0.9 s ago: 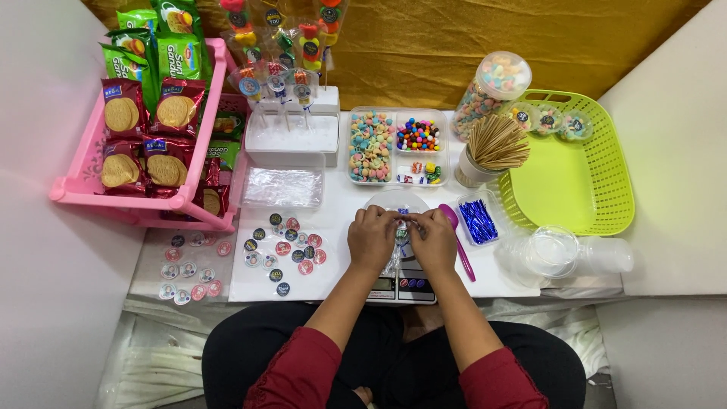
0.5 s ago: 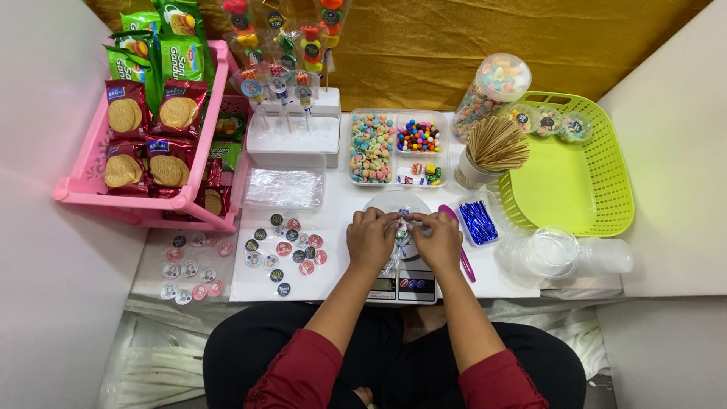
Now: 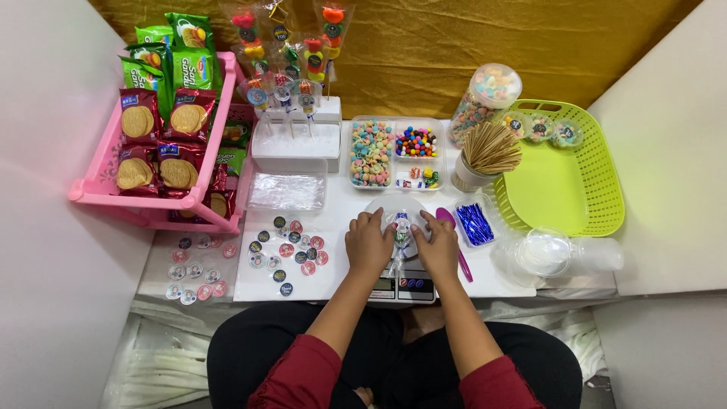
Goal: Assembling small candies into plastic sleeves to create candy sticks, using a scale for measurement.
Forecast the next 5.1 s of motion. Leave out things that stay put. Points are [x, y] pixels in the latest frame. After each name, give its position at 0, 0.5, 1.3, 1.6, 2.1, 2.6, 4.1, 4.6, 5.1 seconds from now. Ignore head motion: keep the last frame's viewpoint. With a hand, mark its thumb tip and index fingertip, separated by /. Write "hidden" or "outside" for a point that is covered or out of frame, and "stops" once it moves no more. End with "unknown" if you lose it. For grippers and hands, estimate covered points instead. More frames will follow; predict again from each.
candy stick in clear plastic sleeve: [401, 235] [402, 241] [396, 270] [396, 275] [399, 273] [405, 273] [415, 286] [401, 271] [413, 262]
left hand: [391, 226]/[381, 212] [398, 239]/[387, 227] [395, 265]/[390, 256] [396, 267]/[393, 258] [400, 283]/[390, 254] [404, 295]/[396, 269] [402, 307]/[404, 298] [398, 298]/[397, 291] [402, 300]/[402, 288]
right hand: [414, 230]/[421, 215] [406, 243]/[425, 219] [403, 266]/[408, 250] [406, 263]/[405, 263] [411, 267]/[410, 263] [413, 267]/[416, 262] [410, 262]/[416, 261] [399, 276]/[422, 224] [405, 270]/[428, 225]

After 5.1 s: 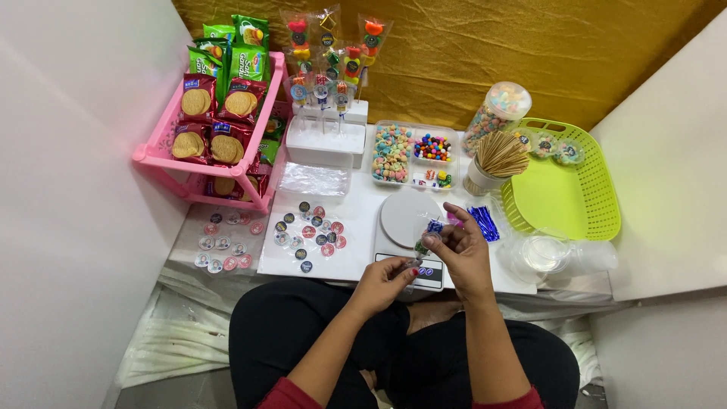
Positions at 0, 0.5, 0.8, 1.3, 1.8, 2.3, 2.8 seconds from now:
candy stick in clear plastic sleeve: [428, 237] [422, 225] [424, 222] [429, 203] [422, 170] [393, 103] [374, 95]
left hand: [415, 272]/[416, 265] [406, 261]/[412, 272] [406, 258]/[412, 267] [400, 241]/[407, 247] [374, 184]/[381, 185] [382, 187]/[382, 189] [386, 187]/[384, 186]
right hand: [422, 240]/[445, 204] [434, 235]/[456, 202] [405, 251]/[407, 250] [404, 232]/[406, 228] [403, 186]/[405, 186] [377, 126]/[377, 128] [368, 114]/[367, 113]

